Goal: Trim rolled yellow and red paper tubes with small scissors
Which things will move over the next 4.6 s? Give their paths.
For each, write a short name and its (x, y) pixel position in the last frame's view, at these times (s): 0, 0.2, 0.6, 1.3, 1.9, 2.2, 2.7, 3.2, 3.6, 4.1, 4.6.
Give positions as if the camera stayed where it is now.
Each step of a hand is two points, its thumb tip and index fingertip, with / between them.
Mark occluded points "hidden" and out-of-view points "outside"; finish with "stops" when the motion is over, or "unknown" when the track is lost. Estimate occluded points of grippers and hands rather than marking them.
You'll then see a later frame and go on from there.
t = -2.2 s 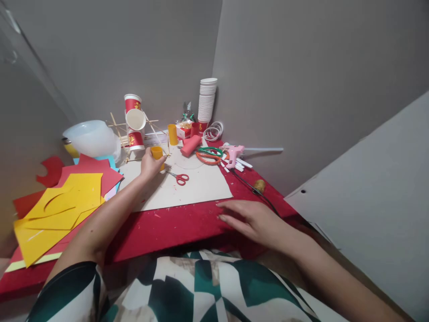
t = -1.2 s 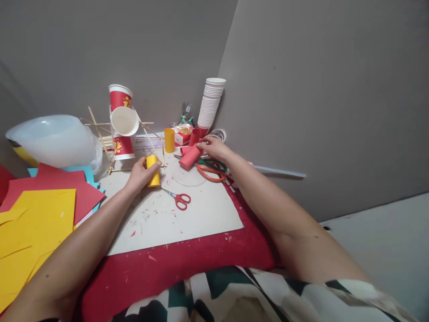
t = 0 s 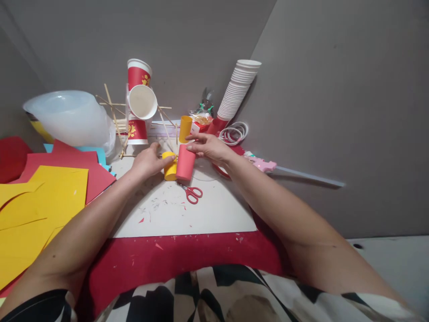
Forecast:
yellow paper tube: (170, 166) (169, 166) (171, 166) (175, 157) (170, 161) (173, 159) (177, 156) stops
red paper tube: (186, 163) (184, 163) (185, 163) (191, 157) (194, 156) (188, 157) (170, 142) (166, 136) (168, 140) (180, 146) (182, 149)
small red-handled scissors: (190, 191) (190, 191) (190, 191) (190, 191) (190, 191) (190, 191) (185, 189) (187, 190) (192, 195) (195, 200) (218, 183)
left hand: (173, 158)/(161, 148) (173, 163)/(165, 149) (177, 165)/(168, 150) (182, 154)/(179, 154) (179, 147)/(174, 144) (192, 150)/(192, 150) (168, 129)/(179, 134) (163, 124)/(170, 128) (171, 125)/(172, 131) (189, 139)/(187, 136) (193, 141)/(189, 138)
right hand: (187, 149)/(185, 140) (185, 149)/(187, 141) (187, 148)/(191, 140) (196, 140)/(202, 132) (198, 138)/(208, 127) (200, 139)/(208, 123) (191, 189)/(194, 191) (191, 196)/(197, 196) (200, 201)/(202, 198) (207, 204)/(207, 203) (216, 192)/(217, 196)

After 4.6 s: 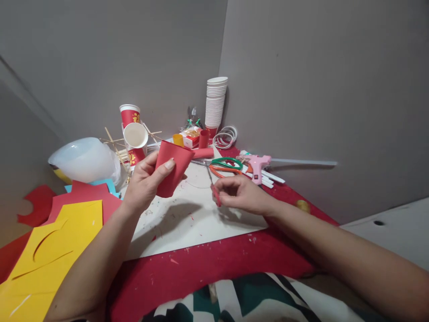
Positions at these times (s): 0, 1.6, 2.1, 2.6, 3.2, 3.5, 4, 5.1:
red paper tube: (172, 167) (185, 180) (186, 182) (186, 181) (185, 181) (184, 181) (187, 183) (196, 194)
small red-handled scissors: (214, 190) (218, 196) (216, 197) (219, 197) (219, 195) (218, 194) stops
left hand: (175, 161)/(175, 158) (192, 176)/(187, 178) (190, 179)/(186, 180) unknown
right hand: (215, 198)/(217, 202) (213, 211)/(227, 204) (212, 210)/(221, 202) (213, 211)/(226, 204) (214, 207)/(234, 206) (213, 205)/(232, 206) (214, 206)/(233, 206) (214, 209)/(230, 208)

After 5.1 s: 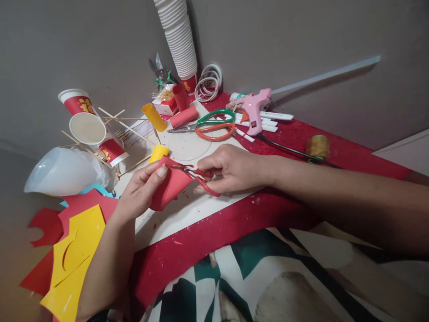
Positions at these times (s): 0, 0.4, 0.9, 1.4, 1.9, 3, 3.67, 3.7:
red paper tube: (170, 183) (171, 184) (174, 187) (168, 191) (156, 167) (161, 167) (163, 170) (163, 170)
small red-handled scissors: (194, 175) (193, 174) (193, 173) (192, 171) (204, 140) (196, 158) (194, 205) (193, 205)
left hand: (167, 167)/(177, 175) (168, 168)/(179, 177) (174, 171)/(177, 185) (172, 173)/(182, 184) (169, 174)/(168, 153) (172, 168)/(152, 142) (186, 190)/(191, 192) (185, 190)/(189, 193)
right hand: (196, 192)/(216, 183) (197, 190)/(216, 186) (198, 187)/(213, 187) (198, 182)/(217, 184) (190, 152)/(218, 157) (193, 171)/(215, 166) (189, 218)/(191, 208) (189, 217)/(194, 206)

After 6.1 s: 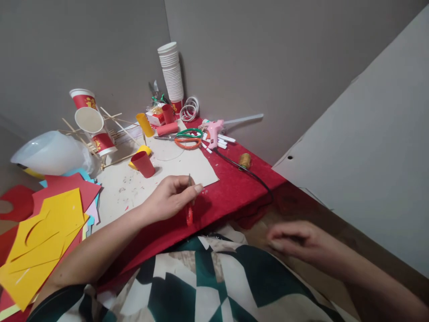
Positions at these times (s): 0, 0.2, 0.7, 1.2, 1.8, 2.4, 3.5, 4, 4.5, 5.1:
red paper tube: (143, 164) (143, 164) (143, 164) (143, 164) (145, 170) (130, 174) (110, 184) stops
small red-handled scissors: (190, 206) (206, 210) (183, 204) (201, 151) (210, 147) (193, 127) hidden hidden hidden hidden
large orange and green scissors: (184, 138) (184, 138) (184, 138) (184, 138) (184, 138) (184, 138) (182, 142) (181, 138) (186, 125) (187, 113)
left hand: (206, 186)/(194, 203) (217, 186)/(202, 201) (189, 180)/(177, 195) (126, 169)/(120, 160) (143, 168)/(132, 151) (123, 167)/(125, 162) (141, 166)/(138, 158) (133, 174)/(133, 164) (174, 169)/(169, 158) (174, 166)/(169, 162)
right hand: (257, 234)/(253, 238) (209, 223)/(205, 207) (182, 212)/(178, 200) (206, 157)/(209, 156) (213, 148)/(220, 146) (191, 125)/(194, 119) (181, 144)/(173, 141) (181, 140)/(170, 131) (182, 124)/(180, 114) (181, 108)/(182, 102)

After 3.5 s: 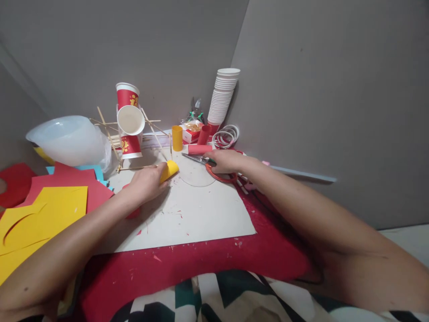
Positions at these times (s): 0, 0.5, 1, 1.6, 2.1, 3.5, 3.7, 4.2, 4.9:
large orange and green scissors: (214, 166) (217, 163) (223, 149) (229, 138) (224, 142) (223, 142) (222, 145) hidden hidden
clear round plastic lid: (197, 174) (197, 174) (197, 174) (197, 174) (202, 173) (188, 208) (181, 227) (182, 229) (183, 231)
left hand: (167, 182)/(165, 171) (156, 188)/(155, 175) (204, 197)/(198, 181) (205, 194)/(197, 185) (193, 176)/(185, 169) (174, 189)/(174, 182) (170, 208)/(169, 197) (167, 214)/(163, 201) (162, 218)/(164, 204)
right hand: (213, 169)/(203, 161) (219, 166)/(206, 151) (220, 147)/(220, 136) (226, 131)/(228, 124) (221, 140)/(222, 127) (217, 139)/(216, 128) (216, 142)/(215, 130) (202, 149)/(200, 145) (200, 155)/(194, 148)

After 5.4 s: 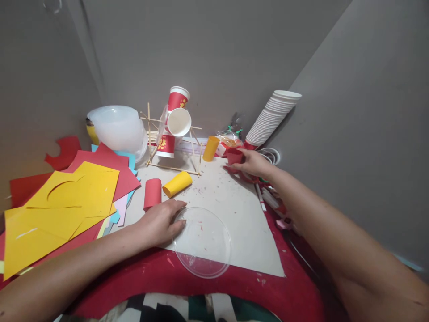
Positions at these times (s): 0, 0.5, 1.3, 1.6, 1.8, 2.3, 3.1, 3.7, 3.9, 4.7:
red paper tube: (235, 157) (222, 176) (211, 212) (206, 210) (206, 209) (203, 211) (201, 211) (192, 216) (190, 212) (197, 211)
left hand: (184, 221)/(187, 208) (184, 219)/(186, 204) (190, 225)/(194, 212) (190, 226)/(196, 211) (189, 224)/(194, 210) (183, 218)/(195, 209) (183, 217)/(196, 204) (201, 219)/(192, 187) (203, 214)/(193, 187) (207, 212)/(195, 194)
right hand: (231, 165)/(229, 157) (219, 176)/(216, 168) (205, 209)/(211, 188) (204, 210)/(211, 189) (206, 212)/(212, 192) (219, 216)/(215, 214) (222, 216)/(218, 217) (220, 217)/(214, 218) (220, 217)/(213, 217) (207, 232)/(199, 206)

